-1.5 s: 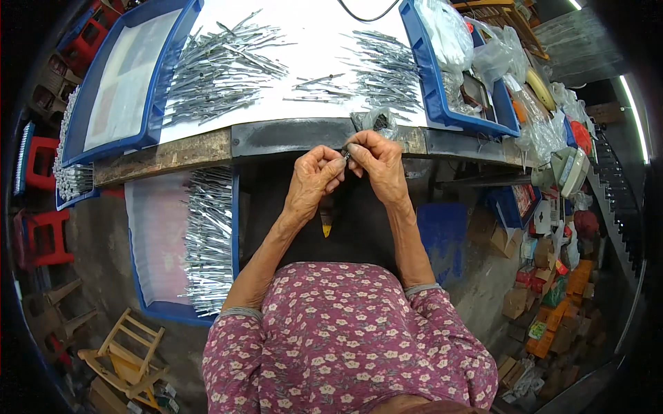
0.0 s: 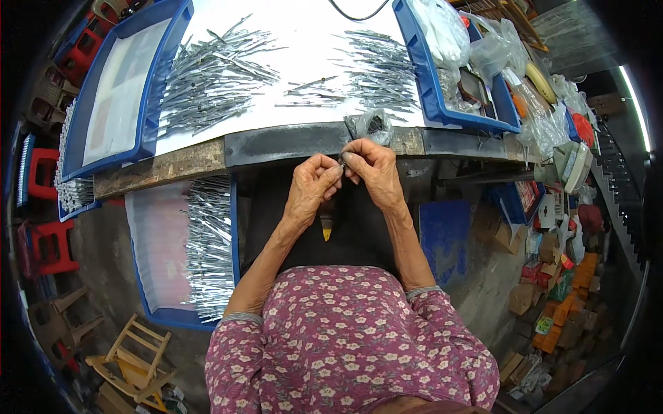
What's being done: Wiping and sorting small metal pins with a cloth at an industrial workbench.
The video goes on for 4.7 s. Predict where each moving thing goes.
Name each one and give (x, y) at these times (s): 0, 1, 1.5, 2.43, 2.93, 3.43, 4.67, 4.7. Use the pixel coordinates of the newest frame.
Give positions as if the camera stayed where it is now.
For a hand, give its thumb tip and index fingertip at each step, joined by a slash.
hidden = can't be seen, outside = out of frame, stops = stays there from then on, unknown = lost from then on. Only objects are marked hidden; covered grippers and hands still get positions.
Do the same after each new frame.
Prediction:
left hand: (340, 167)/(339, 172) (339, 167)/(339, 172) (340, 167)/(339, 171) (341, 167)/(340, 173) (341, 168)/(340, 173) (340, 171)/(339, 176) (349, 180)/(352, 173) (349, 179)/(352, 173)
right hand: (348, 155)/(343, 157) (348, 154)/(344, 154) (354, 148)/(348, 149) (360, 148)/(353, 149) (357, 150)/(350, 151) (354, 152)/(348, 154) (368, 158)/(360, 159) (368, 159)/(360, 159)

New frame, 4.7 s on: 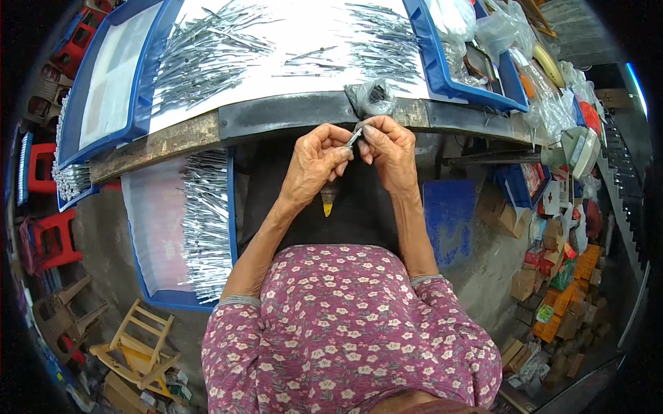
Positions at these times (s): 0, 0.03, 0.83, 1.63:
thin metal pin: (351, 141) (352, 140) (350, 125) (330, 113)
left hand: (349, 150)/(352, 143) (349, 149)/(352, 143) (350, 134)/(350, 127) (331, 119)/(332, 115)
right hand: (370, 128)/(361, 129) (369, 128)/(361, 128) (372, 132)/(366, 133) (378, 98)/(378, 92)

